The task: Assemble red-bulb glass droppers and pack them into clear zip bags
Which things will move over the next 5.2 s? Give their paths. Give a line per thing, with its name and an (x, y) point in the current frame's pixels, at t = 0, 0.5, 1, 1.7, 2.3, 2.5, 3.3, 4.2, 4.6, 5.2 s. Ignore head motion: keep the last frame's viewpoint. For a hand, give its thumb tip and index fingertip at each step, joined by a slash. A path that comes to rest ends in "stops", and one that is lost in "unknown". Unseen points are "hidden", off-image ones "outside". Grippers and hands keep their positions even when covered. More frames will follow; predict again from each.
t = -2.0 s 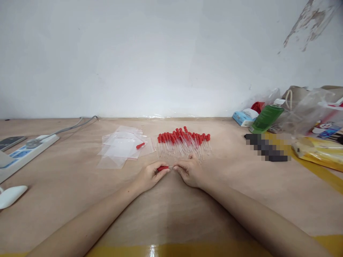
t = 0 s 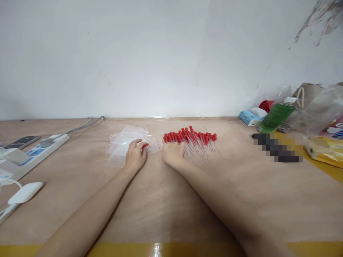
red rubber bulb: (145, 145) (169, 157) (167, 158) (169, 166) (169, 167) (169, 166) (214, 136) hidden hidden hidden
clear glass dropper tube: (162, 148) (184, 155) (179, 160) (181, 164) (180, 166) (179, 166) hidden hidden hidden hidden
clear zip bag: (118, 158) (118, 158) (118, 158) (118, 158) (118, 158) (118, 158) (119, 157) (160, 146) (170, 170) (169, 172)
left hand: (145, 147)/(147, 144) (169, 160)/(173, 156) (169, 160)/(172, 157) (174, 167)/(175, 167) (174, 169)/(175, 169) (174, 168)/(176, 167) (140, 149)/(133, 146) (160, 154)/(165, 146) (170, 180)/(179, 168) (169, 184)/(178, 173)
right hand: (165, 149)/(166, 151) (190, 159)/(185, 158) (185, 164)/(181, 163) (187, 163)/(183, 164) (185, 166)/(186, 171) (184, 165)/(185, 170) (208, 141)/(207, 143) (207, 155)/(204, 148) (204, 158)/(202, 156) (194, 196)/(182, 176)

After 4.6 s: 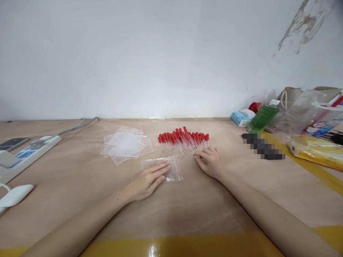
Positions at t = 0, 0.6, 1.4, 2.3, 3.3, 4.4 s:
clear zip bag: (162, 169) (162, 170) (169, 173) (172, 173) stops
red-bulb glass dropper: hidden hidden (189, 139) (200, 126) (177, 169) (175, 175)
left hand: (164, 179)/(172, 168) (163, 183)/(171, 173) (161, 182)/(169, 172) (161, 184)/(168, 175) (162, 183)/(167, 165) (161, 180)/(165, 177)
right hand: (196, 158)/(194, 156) (186, 193)/(175, 175) (192, 148)/(192, 150) (203, 118)/(204, 118) (189, 168)/(188, 165) (191, 135)/(193, 129)

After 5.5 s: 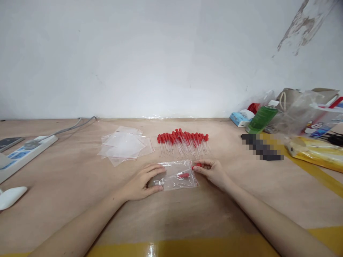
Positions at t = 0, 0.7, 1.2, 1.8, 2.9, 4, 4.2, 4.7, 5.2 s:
red-bulb glass dropper: (188, 168) (176, 178) stops
red-bulb glass dropper: hidden hidden (183, 140) (204, 149) (180, 173) (175, 174) stops
red-bulb glass dropper: hidden hidden hidden hidden hidden (197, 142) (197, 143) (195, 136) (207, 159)
right hand: (195, 168)/(194, 164) (193, 166)/(190, 165) (182, 142)/(182, 139) (202, 149)/(211, 134) (190, 172)/(188, 172) (193, 142)/(196, 141) (189, 142)/(194, 142) (193, 137)/(196, 141) (207, 154)/(214, 151)

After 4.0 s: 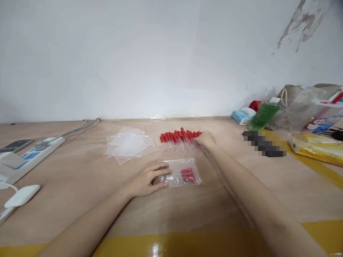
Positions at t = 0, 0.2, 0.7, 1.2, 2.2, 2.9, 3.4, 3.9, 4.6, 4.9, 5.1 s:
red-bulb glass dropper: (199, 141) (199, 141) (197, 135) (209, 156) (179, 168) stops
red-bulb glass dropper: hidden hidden hidden hidden hidden (205, 140) (209, 139) (208, 154) (198, 159) (194, 161) (187, 166)
left hand: (167, 185)/(173, 171) (167, 185)/(173, 171) (166, 185)/(173, 172) (166, 185)/(173, 172) (166, 184)/(173, 170) (166, 185)/(172, 170) (166, 185)/(172, 171) (166, 185)/(172, 169) (166, 184)/(171, 164) stops
right hand: (196, 140)/(198, 140) (191, 141)/(196, 140) (195, 135)/(198, 139) (209, 151)/(217, 148) (199, 156)/(198, 155) (198, 135)/(200, 138) (209, 131)/(212, 129) (210, 148)/(216, 147) (205, 154)/(207, 152) (201, 157)/(205, 156) (195, 164)/(198, 163)

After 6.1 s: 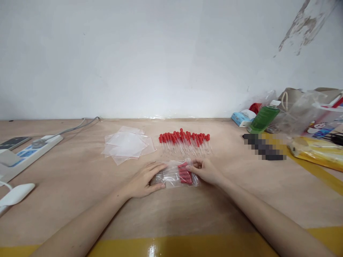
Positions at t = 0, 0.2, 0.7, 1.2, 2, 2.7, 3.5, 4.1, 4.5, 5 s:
clear zip bag: (177, 173) (178, 173) (223, 136) (221, 139) (219, 144) stops
red-bulb glass dropper: (178, 181) (178, 180) (228, 133) hidden hidden hidden hidden hidden hidden hidden
red-bulb glass dropper: (177, 177) (178, 176) (225, 134) hidden hidden hidden hidden hidden hidden hidden
red-bulb glass dropper: (176, 173) (177, 174) (222, 136) hidden hidden hidden hidden hidden hidden hidden
red-bulb glass dropper: (176, 171) (177, 171) (220, 137) hidden hidden hidden hidden hidden hidden hidden
red-bulb glass dropper: (176, 167) (177, 167) (217, 138) hidden hidden hidden hidden hidden hidden hidden
clear zip bag: hidden (126, 153) (126, 153) (124, 151) (166, 168) (170, 173) stops
red-bulb glass dropper: hidden hidden hidden hidden (206, 143) (201, 155) (181, 171) (171, 175) stops
left hand: (164, 186)/(169, 166) (164, 186)/(169, 166) (139, 153)/(137, 145) (136, 154)/(137, 154) (162, 181)/(167, 170) (164, 182)/(172, 173) (165, 182)/(171, 167) (165, 182)/(171, 167) (165, 183)/(170, 171) (165, 182)/(171, 171)
right hand: (187, 167)/(186, 165) (187, 167)/(189, 168) (232, 139)/(234, 142) unknown

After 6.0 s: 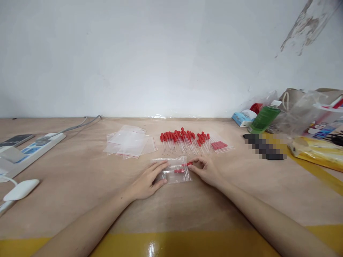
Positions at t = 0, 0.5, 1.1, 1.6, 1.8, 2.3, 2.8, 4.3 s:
red-bulb glass dropper: (180, 166) (174, 170) stops
red-bulb glass dropper: hidden hidden (208, 142) (200, 154) (183, 165) (173, 167) (173, 170) (173, 170)
red-bulb glass dropper: hidden hidden hidden (204, 148) (204, 148) (204, 148) (203, 147) (200, 159)
left hand: (166, 180)/(171, 164) (166, 181)/(166, 171) (163, 178)/(169, 170) (166, 179)/(170, 165) (166, 179)/(170, 164) unknown
right hand: (189, 166)/(189, 164) (202, 149)/(201, 148) (203, 139)/(205, 136) (201, 151)/(208, 148) (192, 160)/(194, 158) (185, 168)/(185, 160) (204, 146)/(204, 147) (197, 156)/(204, 151)

